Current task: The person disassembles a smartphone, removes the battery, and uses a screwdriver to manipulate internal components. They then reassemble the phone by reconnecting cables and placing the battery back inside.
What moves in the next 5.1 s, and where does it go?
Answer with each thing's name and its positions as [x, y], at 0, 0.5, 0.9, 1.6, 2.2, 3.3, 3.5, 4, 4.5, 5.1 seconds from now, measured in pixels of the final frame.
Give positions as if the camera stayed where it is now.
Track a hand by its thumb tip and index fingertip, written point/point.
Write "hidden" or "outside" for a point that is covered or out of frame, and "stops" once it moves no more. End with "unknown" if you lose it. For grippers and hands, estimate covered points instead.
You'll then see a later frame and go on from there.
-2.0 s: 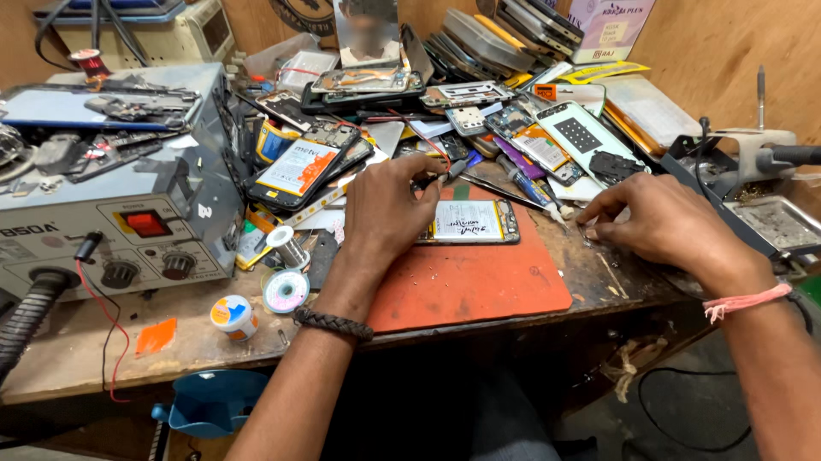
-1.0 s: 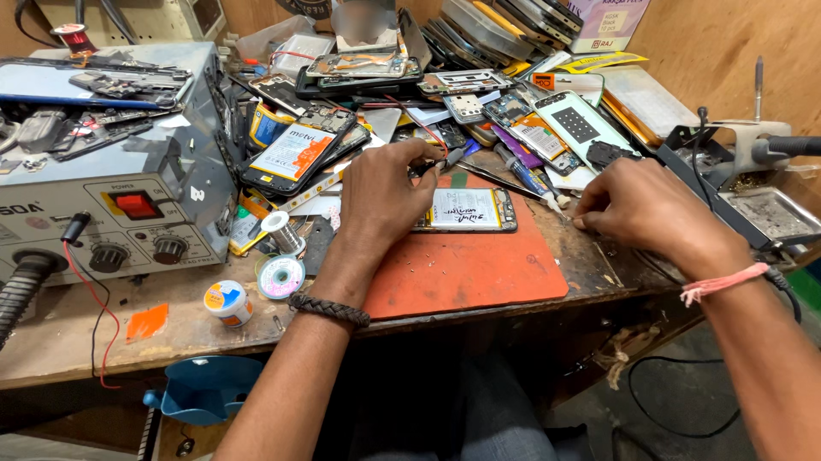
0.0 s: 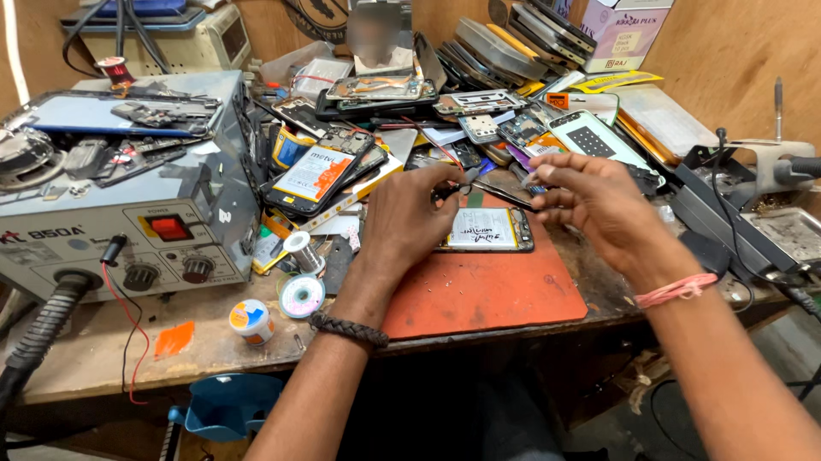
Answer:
left hand: [457, 198]/[462, 175] [461, 195]/[467, 176] [459, 186]/[461, 179] [464, 196]/[463, 188] [465, 197]/[463, 189] [458, 192]/[455, 158] [464, 196]/[464, 167] [461, 196]/[464, 179] [461, 197]/[451, 195] [463, 198]/[450, 197]
right hand: [547, 171]/[536, 168] [502, 184]/[498, 175] [491, 194]/[486, 186] [511, 186]/[524, 173] [495, 190]/[498, 175] [509, 178]/[506, 172] [499, 182]/[499, 175] [495, 183]/[493, 170] [481, 196]/[482, 185] [482, 198]/[481, 185]

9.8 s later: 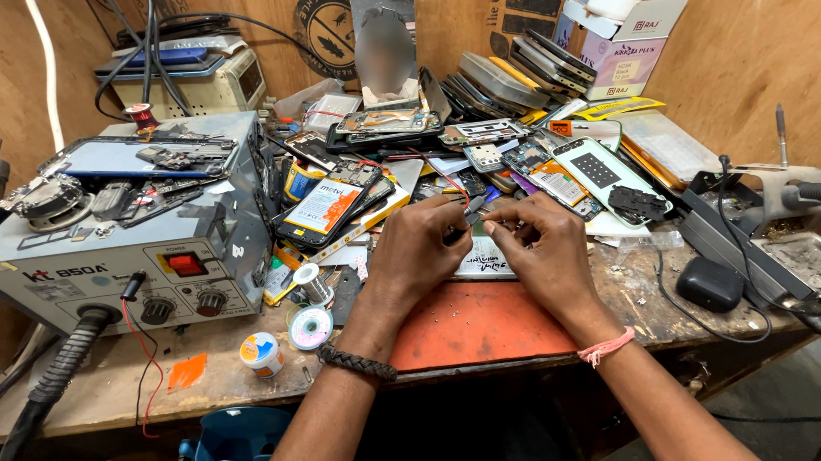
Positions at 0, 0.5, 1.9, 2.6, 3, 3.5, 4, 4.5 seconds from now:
left hand: [470, 230]/[457, 229] [471, 234]/[455, 232] [469, 231]/[458, 232] [471, 231]/[458, 232] [471, 232]/[458, 231] [473, 234]/[459, 231] [473, 229]/[470, 222] [442, 200]/[442, 188]
right hand: [488, 227]/[490, 212] [484, 234]/[484, 221] [490, 227]/[494, 212] [486, 234]/[487, 221] [488, 229]/[491, 216] [485, 237]/[486, 225] [501, 222]/[505, 209] [534, 201]/[529, 192]

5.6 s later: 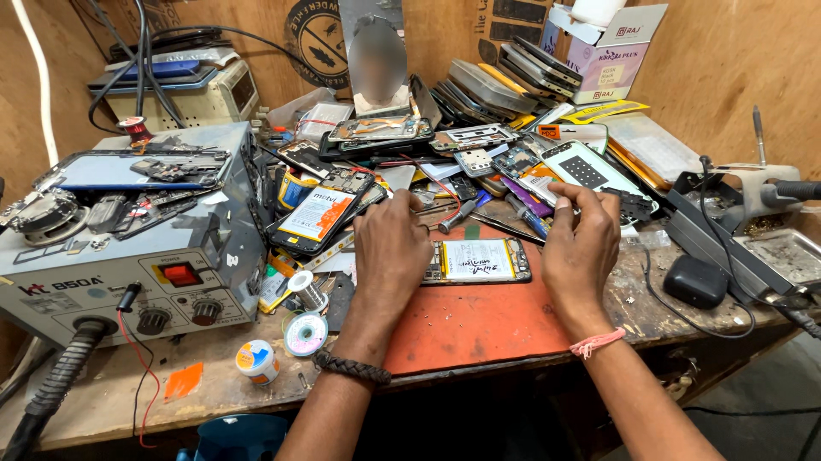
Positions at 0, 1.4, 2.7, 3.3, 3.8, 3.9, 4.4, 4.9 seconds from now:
left hand: [414, 227]/[416, 209] [409, 231]/[419, 219] [460, 240]/[455, 229] [482, 286]/[472, 229] [477, 278]/[476, 216] [476, 280]/[470, 218] [467, 280]/[459, 217] [475, 264]/[463, 209]
right hand: [561, 199]/[555, 188] [561, 201]/[552, 188] [509, 443]/[490, 416] [494, 271]/[497, 267] [529, 234]/[519, 223] [529, 233]/[518, 223] [531, 229]/[521, 214] [522, 249]/[511, 220]

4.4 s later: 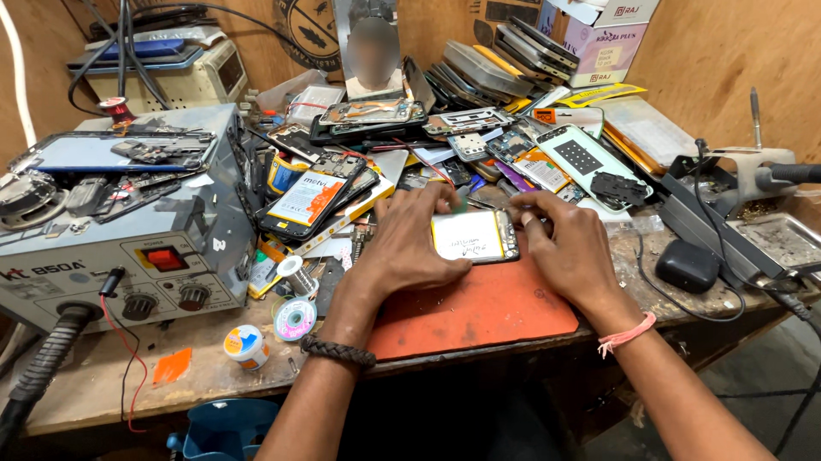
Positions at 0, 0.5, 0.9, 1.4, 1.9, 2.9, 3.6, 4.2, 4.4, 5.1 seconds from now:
opened smartphone with exposed white battery: [458, 238] [457, 242] [458, 242] [458, 242] [458, 243] [455, 236] [457, 237] [455, 236] [451, 230] [447, 225]
left hand: [461, 269]/[452, 204] [468, 252]/[457, 196] [467, 252]/[457, 197] [469, 252]/[459, 199] [470, 253]/[459, 202] [467, 248]/[448, 208] [466, 247]/[447, 208] [468, 247]/[448, 206] [466, 240]/[441, 201] [463, 235]/[437, 200]
right hand: [526, 217]/[515, 201] [516, 237]/[505, 207] [512, 230]/[501, 210] [514, 235]/[501, 212] [518, 224]/[504, 213] [523, 227]/[514, 202] [523, 217]/[516, 217] [528, 212]/[524, 213] [530, 222]/[522, 229] [515, 230]/[500, 232]

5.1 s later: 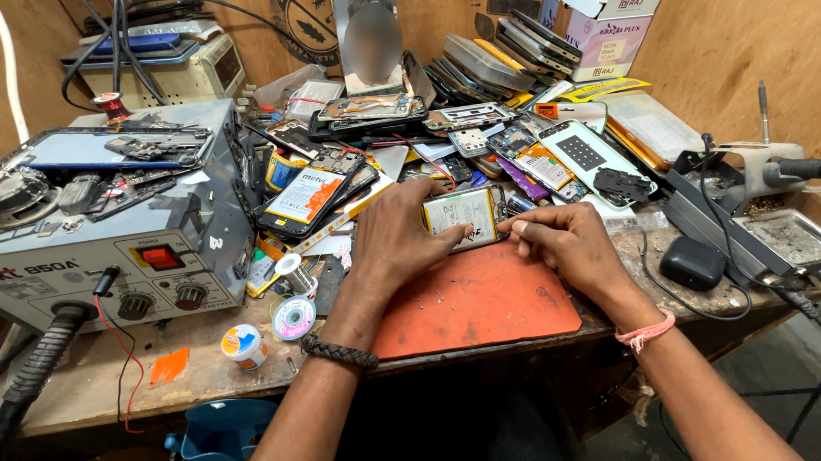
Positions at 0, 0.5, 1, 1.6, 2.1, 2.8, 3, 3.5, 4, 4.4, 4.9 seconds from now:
opened smartphone with exposed white battery: [450, 220] [450, 217] [450, 217] [451, 216] [455, 220] [463, 189] [465, 185] [478, 187] stops
left hand: [466, 230]/[440, 194] [466, 229]/[440, 195] [466, 229]/[439, 190] [469, 230]/[439, 192] [463, 231]/[441, 194] [453, 187]/[406, 137] [455, 193]/[434, 151] [455, 182]/[435, 144] [476, 172]/[470, 157] stops
right hand: [520, 226]/[504, 227] [515, 231]/[502, 223] [513, 231]/[499, 222] [512, 227]/[497, 223] [518, 218]/[503, 222] [474, 197]/[474, 188] [470, 198]/[467, 172] [478, 190]/[469, 165] [484, 195]/[471, 169] [503, 155]/[478, 150] [501, 145]/[475, 150]

